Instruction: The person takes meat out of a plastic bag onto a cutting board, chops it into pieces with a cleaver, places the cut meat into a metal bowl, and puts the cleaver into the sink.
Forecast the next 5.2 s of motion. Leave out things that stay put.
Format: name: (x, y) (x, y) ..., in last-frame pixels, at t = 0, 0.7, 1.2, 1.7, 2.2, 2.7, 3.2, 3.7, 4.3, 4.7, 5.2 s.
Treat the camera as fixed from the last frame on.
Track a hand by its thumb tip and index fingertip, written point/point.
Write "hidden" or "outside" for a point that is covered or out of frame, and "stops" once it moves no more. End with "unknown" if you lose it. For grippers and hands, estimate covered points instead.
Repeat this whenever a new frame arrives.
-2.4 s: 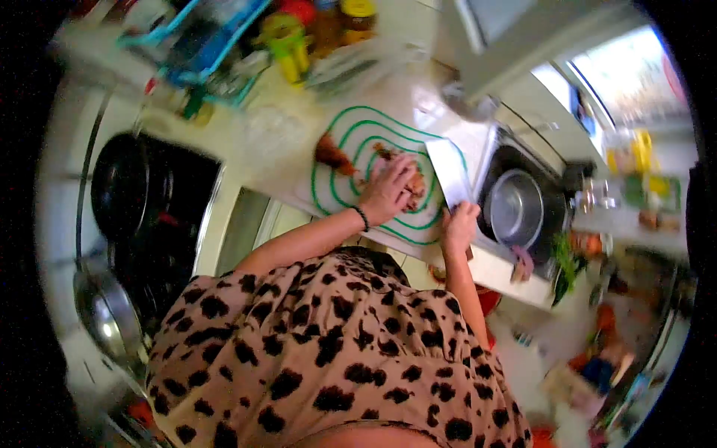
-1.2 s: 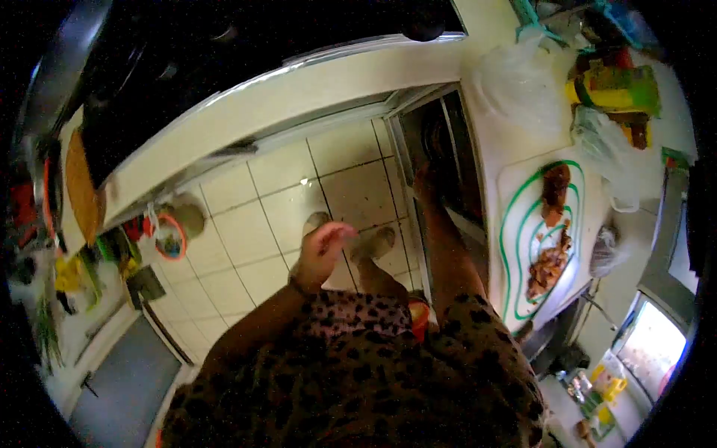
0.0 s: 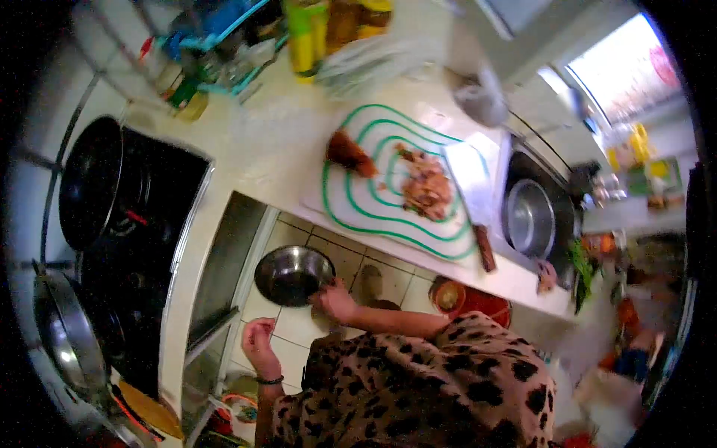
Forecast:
cleaver with wooden handle: (473, 196) (473, 196) (473, 196) (473, 196) (473, 196) (473, 196) (473, 196) (473, 196) (488, 192) (473, 257) (437, 216)
small steel bowl: (294, 276) (540, 220) (530, 209) (452, 121) (450, 105) (445, 96) stops
framed glass cabinet door: (354, 278) (354, 278) (354, 278) (354, 278) (354, 278) (387, 306) (404, 272) hidden hidden hidden hidden
left hand: (256, 324)/(267, 323) (443, 124)/(441, 119) (433, 114)/(431, 113) (354, 154)/(360, 153) (233, 424)/(233, 420) (221, 439)/(228, 441) (211, 376)/(219, 378) (306, 243)/(309, 235) (433, 175)/(424, 147) (444, 188)/(443, 155) (454, 193)/(453, 159)
right hand: (321, 305)/(314, 297) (566, 243)/(561, 233) (547, 234)/(545, 229) (465, 150)/(453, 141) (439, 151)/(442, 124) (318, 333)/(297, 321) (441, 319)/(437, 303) (463, 184)/(463, 173) (505, 241)/(509, 223) (470, 283)/(465, 290) (434, 247)/(432, 250)

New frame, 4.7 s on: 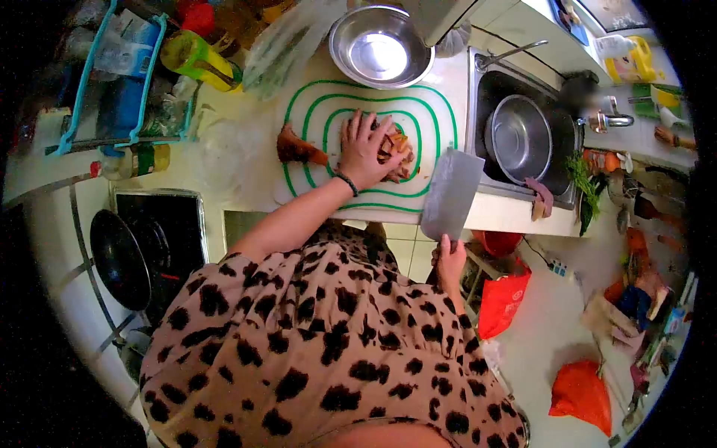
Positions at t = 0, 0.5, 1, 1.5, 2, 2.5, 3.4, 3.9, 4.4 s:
cleaver with wooden handle: (450, 202) (403, 172) (410, 100) (437, 107) (451, 159) (467, 165) (426, 150) (405, 142) (398, 151)
large pile of chopped meat: (390, 151) (391, 150) (390, 49) (370, 51) stops
chunk of brown meat: (299, 148) (299, 148) (299, 148) (299, 148) (318, 144) (370, 162) (364, 148) (362, 150) (361, 155)
left hand: (397, 153)/(389, 120) (407, 157)/(397, 126) (401, 41)/(398, 38) (377, 58)/(380, 50) (312, 151)/(316, 137) (386, 152)/(387, 147) (363, 172)/(381, 163) (349, 162)/(343, 131) (343, 166)/(345, 148)
right hand: (445, 233)/(444, 238) (400, 210)/(402, 209) (411, 124)/(415, 135) (439, 141)/(441, 148) (460, 200)/(458, 196) (472, 214)/(472, 199) (445, 195)/(441, 174) (436, 180)/(429, 162) (430, 197)/(425, 174)

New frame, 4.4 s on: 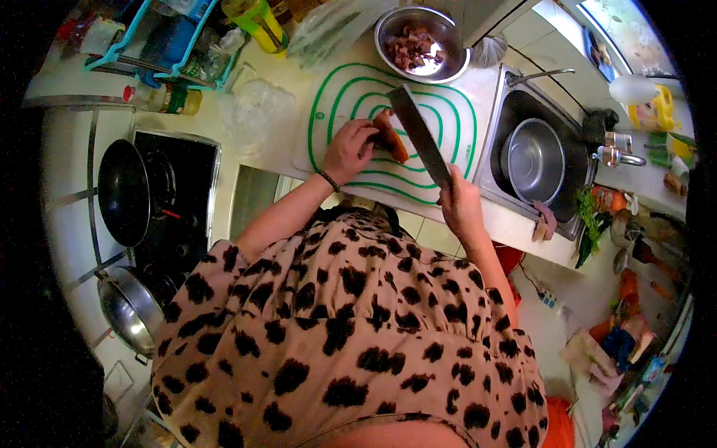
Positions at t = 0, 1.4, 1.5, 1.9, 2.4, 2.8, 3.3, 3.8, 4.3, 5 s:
cleaver with wooden handle: (422, 140) (401, 143) (402, 142) (434, 148) (441, 146) (431, 146) (444, 149) (424, 139) (441, 148) (442, 149)
chunk of brown meat: (388, 137) (387, 129) (389, 128) (403, 139) (411, 133) (412, 130) (407, 133) (421, 135) stops
left hand: (368, 143)/(374, 126) (387, 150)/(392, 133) (389, 150)/(392, 132) (394, 155)/(402, 138) (402, 147)/(400, 131) (406, 149)/(416, 137) (404, 136)/(406, 124) (405, 150)/(409, 135) (402, 147)/(402, 135) (399, 151)/(405, 137)
right hand: (445, 188)/(444, 164) (428, 188)/(428, 178) (429, 188)/(430, 177) (450, 196)/(453, 176) (454, 193)/(460, 177) (447, 196)/(450, 177) (456, 197)/(462, 179) (447, 190)/(447, 174) (456, 195)/(457, 180) (457, 192)/(458, 179)

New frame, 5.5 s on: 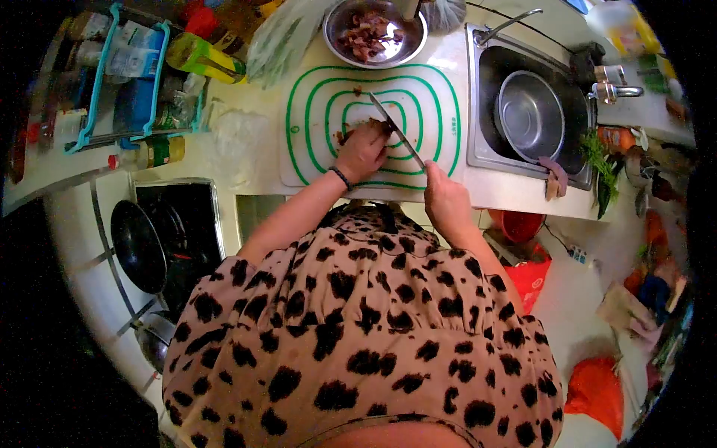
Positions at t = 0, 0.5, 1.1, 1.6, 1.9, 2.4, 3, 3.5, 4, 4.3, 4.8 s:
cleaver with wooden handle: (401, 136) (399, 133) (397, 127) (397, 133) (386, 122) (397, 140) (394, 137) (387, 125) (379, 112) (383, 129) (378, 115)
chunk of brown meat: (367, 132) (367, 132) (358, 134) (354, 135) stops
left hand: (383, 149)/(391, 131) (382, 146)/(392, 132) (381, 149)/(385, 139) (382, 148)/(388, 135) (382, 145)/(385, 136) (381, 146)/(383, 137) (383, 145)/(390, 126) (380, 149)/(390, 132) (379, 150)/(386, 133) (375, 145)/(392, 127) (378, 147)/(377, 137)
right hand: (434, 183)/(430, 166) (435, 180)/(431, 165) (431, 169)/(431, 159) (430, 176)/(431, 165) (415, 166)/(416, 152) (430, 182)/(429, 171) (426, 177)/(428, 168) (422, 167)/(422, 156) (411, 153)/(411, 141) (420, 170)/(420, 161) (413, 157)/(411, 143)

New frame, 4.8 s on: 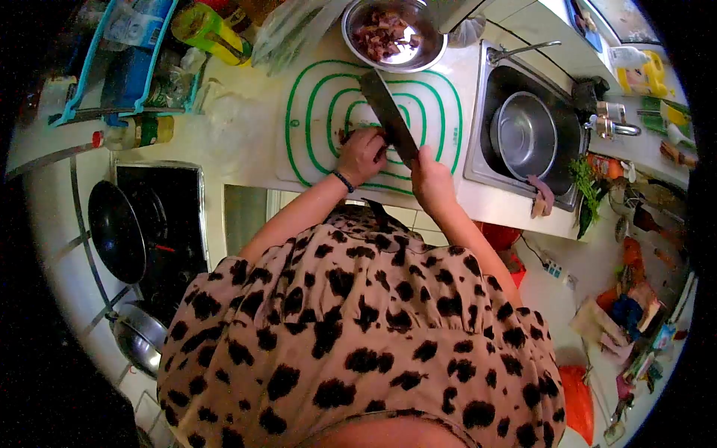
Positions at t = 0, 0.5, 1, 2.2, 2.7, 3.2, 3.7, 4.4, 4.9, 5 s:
cleaver with wooden handle: (390, 119) (395, 139) (378, 122) (387, 138) (386, 128) (384, 135) (386, 122) (376, 118) (390, 133) (390, 133)
left hand: (383, 151)/(385, 140) (376, 147)/(392, 131) (379, 151)/(386, 131) (375, 152)/(369, 132) (374, 154)/(365, 130) (375, 147)/(367, 131) (376, 148)/(366, 130) (376, 153)/(366, 129) (377, 150)/(369, 131) (375, 152)/(369, 135)
right hand: (419, 165)/(419, 151) (425, 185)/(429, 177) (410, 166)/(408, 147) (423, 180)/(422, 172) (417, 167)/(416, 145) (423, 177)/(423, 169) (417, 164)/(416, 148) (410, 161)/(409, 150) (425, 176)/(426, 167) (424, 175)/(422, 162)

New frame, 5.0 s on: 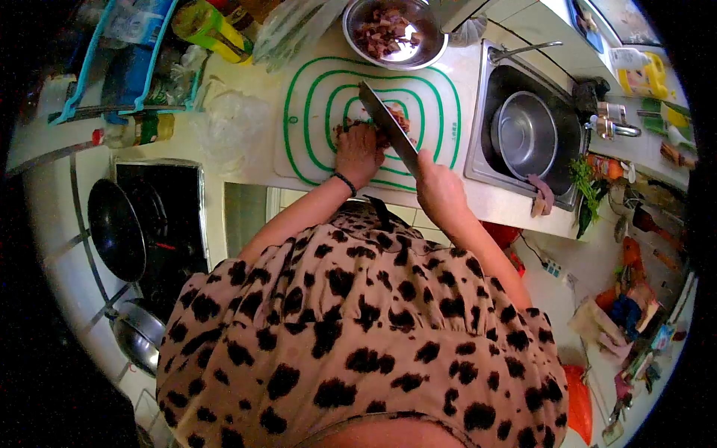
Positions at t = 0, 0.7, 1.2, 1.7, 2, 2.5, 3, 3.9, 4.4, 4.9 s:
cleaver with wooden handle: (392, 131) (414, 118) (420, 160) (432, 164) (454, 151) (383, 143) (417, 89) (438, 153) (451, 162) (451, 162)
chunk of brown meat: (357, 132) (334, 125) (319, 116) stops
small pile of meat slices: (398, 121) (398, 121) (398, 121) (398, 121) (398, 121) (370, 108) (401, 40) (397, 33) stops
left hand: (377, 150)/(371, 133) (341, 122)/(330, 112) (385, 154)/(382, 109) (381, 145)/(382, 111) (376, 140)/(373, 108) (383, 118)/(367, 88) (418, 46)/(412, 34) (370, 90)/(371, 84) (389, 42)/(386, 30) (334, 95)/(332, 90)
right hand: (425, 173)/(423, 161) (434, 158)/(442, 155) (455, 178)/(449, 166) (474, 185)/(472, 176) (459, 176)/(459, 173) (382, 167)/(384, 162) (414, 115)/(414, 115) (447, 181)/(445, 175) (456, 191)/(456, 187) (459, 191)/(457, 186)

